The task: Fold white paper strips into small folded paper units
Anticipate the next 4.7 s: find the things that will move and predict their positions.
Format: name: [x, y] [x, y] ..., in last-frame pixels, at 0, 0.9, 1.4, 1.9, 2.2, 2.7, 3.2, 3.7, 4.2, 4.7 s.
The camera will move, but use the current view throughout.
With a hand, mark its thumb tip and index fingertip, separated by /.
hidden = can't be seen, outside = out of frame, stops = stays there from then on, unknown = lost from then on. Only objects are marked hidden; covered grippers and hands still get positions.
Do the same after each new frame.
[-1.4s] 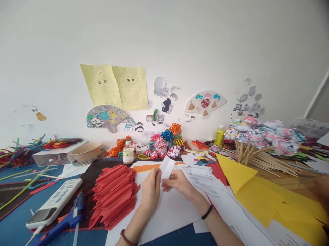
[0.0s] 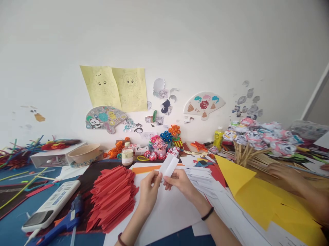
white folded paper strip: [169, 167] [170, 168] [169, 168] [173, 166] [171, 166] [171, 167] [170, 172] [166, 182] [168, 178] [168, 179]
right hand: [165, 177]/[163, 179] [165, 177]/[164, 180] [165, 179]/[165, 181] [168, 172]/[170, 176] [167, 174]/[168, 177] [166, 176]/[166, 179] [167, 173]/[167, 176] [162, 179]/[173, 184] [163, 178]/[174, 183] [163, 179]/[177, 182]

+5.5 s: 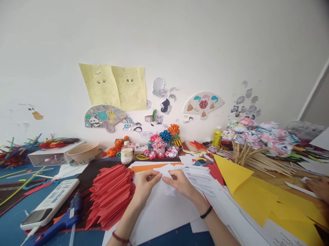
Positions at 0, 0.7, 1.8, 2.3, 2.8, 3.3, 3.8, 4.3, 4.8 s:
white folded paper strip: [167, 178] [168, 179] [165, 170] [166, 165] [170, 168] [166, 166] [167, 169] stops
left hand: [162, 175]/[162, 177] [161, 173]/[160, 182] [160, 172]/[157, 173] [164, 175]/[162, 178] [163, 182]/[170, 180] [160, 174]/[164, 176] [160, 173]/[159, 167] [160, 172]/[160, 171] [160, 171]/[159, 179]
right hand: [163, 178]/[170, 184] [164, 177]/[168, 184] [170, 167]/[171, 161] [166, 171]/[165, 176] [169, 174]/[174, 180] [166, 175]/[165, 176] [163, 178]/[161, 177] stops

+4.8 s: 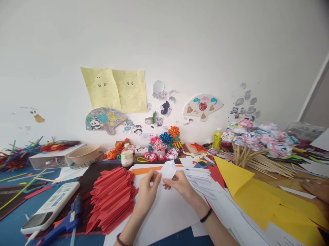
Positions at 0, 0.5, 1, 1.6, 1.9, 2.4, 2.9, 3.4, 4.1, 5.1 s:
white folded paper strip: [168, 172] [168, 171] [168, 170] [168, 173] [167, 176] [168, 192] [169, 193] [169, 194] stops
left hand: [161, 174]/[160, 181] [162, 176]/[161, 184] [162, 176]/[162, 183] [161, 175]/[159, 185] [161, 176]/[160, 180] [159, 191]/[161, 194] [160, 192]/[164, 192] [160, 192]/[164, 193] [163, 197]/[164, 196] [161, 198]/[164, 198]
right hand: [164, 180]/[163, 181] [164, 178]/[163, 179] [165, 177]/[164, 179] [174, 166]/[172, 172] [172, 170]/[172, 171] [176, 194]/[177, 192] [175, 192]/[175, 191] [176, 193]/[176, 192] [175, 189]/[176, 195] [178, 191]/[175, 195]

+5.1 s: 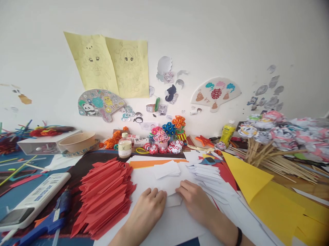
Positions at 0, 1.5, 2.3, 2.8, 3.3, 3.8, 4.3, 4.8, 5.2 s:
white folded paper strip: [172, 196] [173, 205] [172, 204] [172, 202] [172, 206] [172, 205] [172, 207] [175, 197] [176, 184]
left hand: [161, 199]/[164, 199] [164, 197]/[168, 202] [160, 200]/[166, 204] [163, 196]/[166, 197] [167, 198]/[169, 199] [166, 196]/[168, 199] [170, 198]/[170, 201] [169, 188]/[169, 185] [173, 193]/[171, 197]
right hand: [182, 191]/[178, 196] [181, 195]/[178, 203] [181, 198]/[180, 206] [179, 198]/[176, 197] [176, 199]/[176, 202] [177, 197]/[178, 203] [176, 199]/[177, 205] [177, 195]/[178, 199] [177, 189]/[180, 198]

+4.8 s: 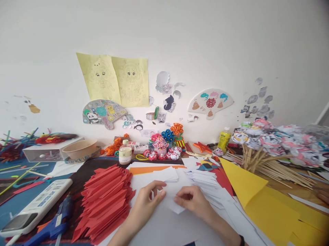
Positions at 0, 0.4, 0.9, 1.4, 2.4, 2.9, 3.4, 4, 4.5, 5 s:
white folded paper strip: [173, 200] [173, 189] [170, 203] [171, 206] [174, 207] [173, 209] [173, 211] [170, 207] stops
left hand: [167, 192]/[167, 189] [171, 197]/[168, 201] [163, 198]/[164, 202] [164, 207]/[166, 203] [168, 210]/[171, 208] [167, 212]/[168, 211] [165, 206]/[169, 209] [163, 205]/[165, 207] [163, 205]/[165, 206] [161, 210]/[167, 207]
right hand: [174, 198]/[176, 203] [174, 192]/[177, 202] [177, 201]/[178, 201] [178, 205]/[179, 203] [182, 206]/[177, 202] [180, 204]/[178, 210] [184, 208]/[180, 214] [175, 210]/[180, 210] [180, 207]/[177, 207] [182, 208]/[178, 208]

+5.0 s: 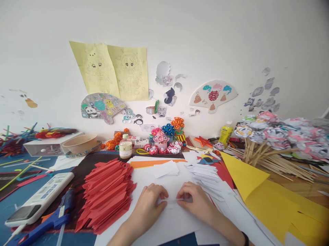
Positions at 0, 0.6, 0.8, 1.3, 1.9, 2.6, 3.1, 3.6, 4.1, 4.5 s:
left hand: [161, 202]/[167, 200] [168, 199]/[166, 204] [164, 198]/[162, 203] [163, 205]/[162, 211] [165, 204]/[160, 209] [164, 201]/[162, 207] [165, 196]/[166, 201] [172, 201]/[173, 205] [169, 194]/[168, 205] [169, 193]/[168, 204]
right hand: [182, 201]/[178, 201] [179, 201]/[179, 205] [181, 199]/[180, 206] [185, 201]/[177, 206] [180, 207]/[182, 208] [177, 200]/[179, 204] [181, 196]/[179, 200] [178, 201]/[180, 208] [180, 196]/[180, 200] [182, 194]/[183, 200]

